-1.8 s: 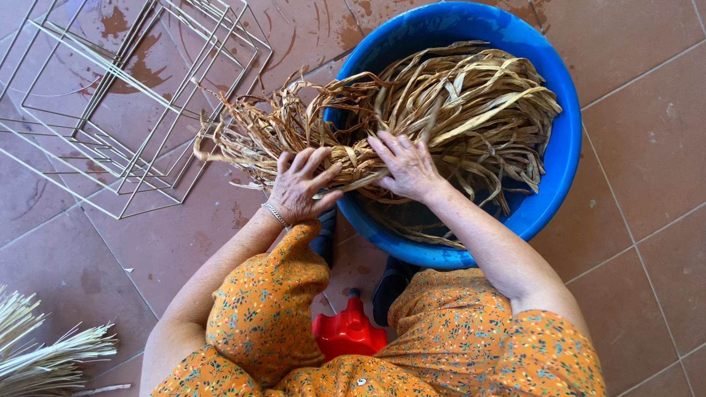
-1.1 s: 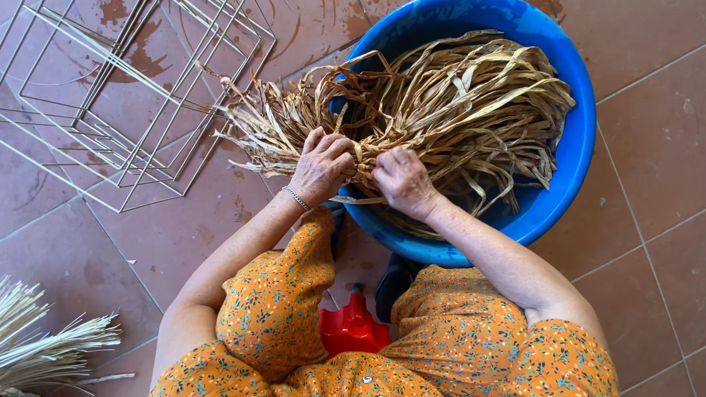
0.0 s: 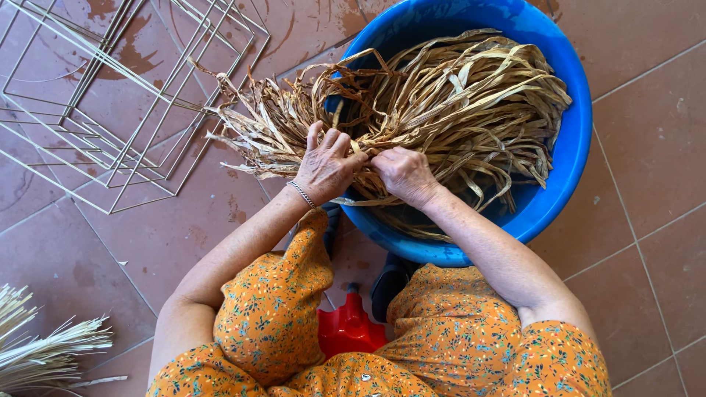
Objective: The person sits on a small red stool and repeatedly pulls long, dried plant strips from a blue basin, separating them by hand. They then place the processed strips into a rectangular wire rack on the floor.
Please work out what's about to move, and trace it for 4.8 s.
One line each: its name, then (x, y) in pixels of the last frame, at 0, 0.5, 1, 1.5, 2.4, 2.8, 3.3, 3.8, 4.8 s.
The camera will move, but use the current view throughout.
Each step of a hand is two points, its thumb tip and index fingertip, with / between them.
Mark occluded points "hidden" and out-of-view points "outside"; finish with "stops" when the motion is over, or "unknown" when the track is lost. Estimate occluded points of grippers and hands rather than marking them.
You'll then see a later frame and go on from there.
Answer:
large bundle of dried plant strips: (417, 124) (416, 121) (415, 120) (414, 116) (420, 108) (400, 134) (399, 130) stops
left hand: (354, 167)/(363, 157) (353, 174)/(353, 144) (349, 158)/(348, 142) (351, 171)/(352, 124) (360, 143)/(357, 137) (357, 136)/(366, 129) (350, 142)/(346, 137) (338, 110)/(319, 115) (293, 129)/(286, 124)
right hand: (377, 163)/(375, 163) (371, 167)/(375, 161) (353, 171)/(352, 155) (365, 162)/(363, 142) (368, 123)/(379, 146) (381, 157)/(399, 140) (485, 61)/(496, 50) (340, 147)/(349, 121) (320, 158)/(338, 151)

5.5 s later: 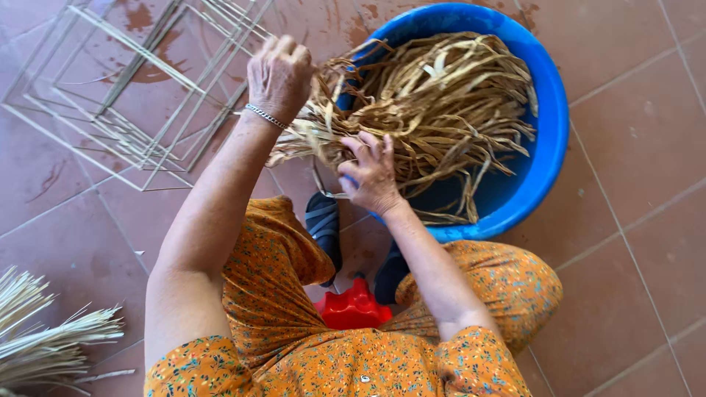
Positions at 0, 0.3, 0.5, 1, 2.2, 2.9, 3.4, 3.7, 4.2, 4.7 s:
large bundle of dried plant strips: (403, 110) (402, 113) (399, 119) (383, 89) (405, 97) stops
small bunch of dried plant strips: hidden hidden hidden hidden (442, 201) (459, 191) (504, 191) (533, 195) (511, 205) (492, 250)
left hand: (319, 64)/(304, 61) (330, 108)/(338, 94) (340, 154)/(351, 113) (321, 81)/(335, 63) (486, 168)/(485, 171) (515, 196)/(501, 197) (446, 190)/(438, 189) (408, 184)/(403, 183) (425, 187)/(431, 181) (467, 137)/(462, 137)
right hand: (344, 178)/(348, 176) (352, 184)/(359, 182) (335, 210)/(348, 199) (367, 207)/(372, 206) (490, 166)/(475, 162) (603, 148)/(586, 151) outside/(691, 168) outside (671, 173)/(637, 166) (547, 151)/(537, 156)

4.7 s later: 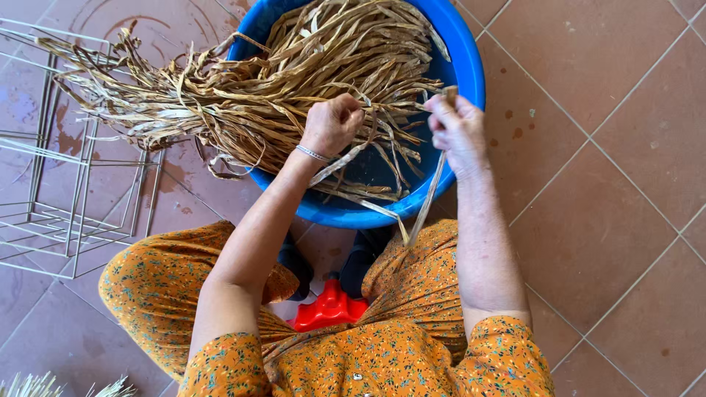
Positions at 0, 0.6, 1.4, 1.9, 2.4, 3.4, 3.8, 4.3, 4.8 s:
small bunch of dried plant strips: (419, 221) (389, 220) (389, 204) (408, 187) (445, 156) (434, 191) (412, 186) (415, 156) (437, 158)
left hand: (360, 111)/(357, 112) (342, 201)/(353, 184) (378, 136)/(382, 143) (420, 143)/(417, 150) (371, 193)/(366, 195) (365, 163)/(363, 161) (397, 135)/(403, 140) (451, 122)/(443, 128) (419, 181)/(411, 177)
right hand: (437, 98)/(431, 107) (388, 123)/(389, 128) (393, 125)/(384, 127) (452, 97)/(440, 103) (639, 64)/(619, 67) (480, 99)/(472, 104) (411, 110)/(403, 109) (477, 93)/(459, 98) (583, 86)/(564, 92)

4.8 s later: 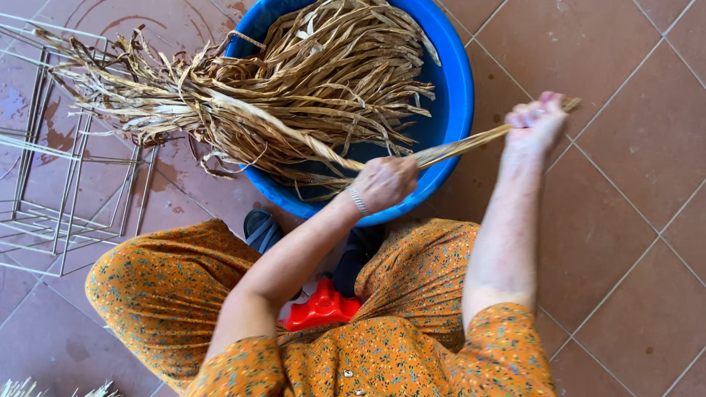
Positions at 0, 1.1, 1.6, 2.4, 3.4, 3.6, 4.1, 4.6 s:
small bunch of dried plant strips: (430, 157) (483, 182) (466, 182) (432, 173) (469, 144) (491, 134) (482, 189) (462, 188)
left hand: (413, 178)/(405, 174) (333, 182)/(331, 181) (387, 149)/(386, 145) (417, 145)/(413, 131) (389, 185)/(384, 183) (355, 186)/(350, 183) (339, 160)/(336, 156) (360, 146)/(362, 142)
right hand: (567, 89)/(549, 94) outside/(696, 132) (583, 114)/(556, 118) (445, 103)/(445, 102) (650, 75)/(630, 71) outside/(700, 55) (614, 106)/(587, 122) (497, 108)/(498, 114)

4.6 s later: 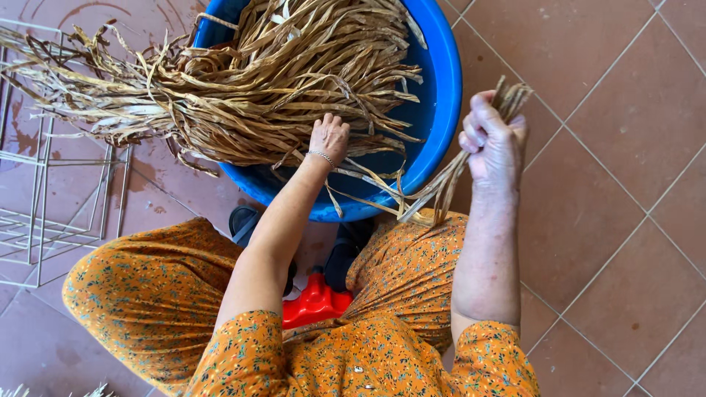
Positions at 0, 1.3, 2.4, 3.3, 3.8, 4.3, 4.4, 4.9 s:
small bunch of dried plant strips: (447, 182) (403, 168) (462, 136) (446, 148) (445, 159) (430, 165) (430, 162) (414, 157)
left hand: (345, 136)/(347, 132) (393, 105)/(397, 106) (380, 177)/(374, 175) (324, 158)/(323, 157) (394, 136)/(392, 136) (414, 123)/(424, 118) (419, 120)/(429, 115) (426, 113)/(430, 114)
right hand: (482, 97)/(482, 103) (407, 94)/(403, 91) (635, 49)/(618, 51) (564, 87)/(542, 87) (515, 79)/(503, 85) (431, 91)/(427, 89) (435, 90)/(432, 87) (459, 67)/(445, 74)

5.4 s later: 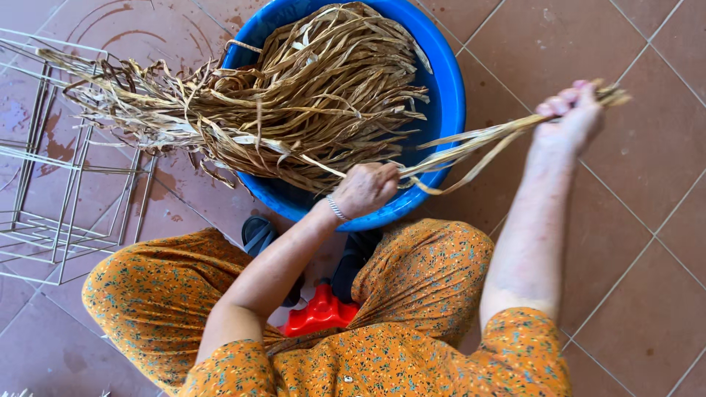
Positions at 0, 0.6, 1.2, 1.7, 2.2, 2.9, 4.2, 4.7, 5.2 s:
small bunch of dried plant strips: (463, 149) (498, 150) (453, 156) (421, 174) (411, 171) (430, 147) (517, 150) (529, 115) (521, 104)
left hand: (394, 181)/(391, 181) (331, 191)/(328, 187) (348, 152)/(352, 140) (370, 134)/(371, 134) (396, 126)/(400, 127) (419, 152)/(413, 157) (383, 203)/(384, 143) (399, 156)/(396, 150) (377, 140)/(372, 129)
right hand: (602, 77)/(585, 81) outside/(694, 96) (553, 98)/(534, 97) (426, 111)/(419, 115) (403, 113)/(397, 110) (487, 84)/(474, 92) (699, 108)/(677, 107) unknown

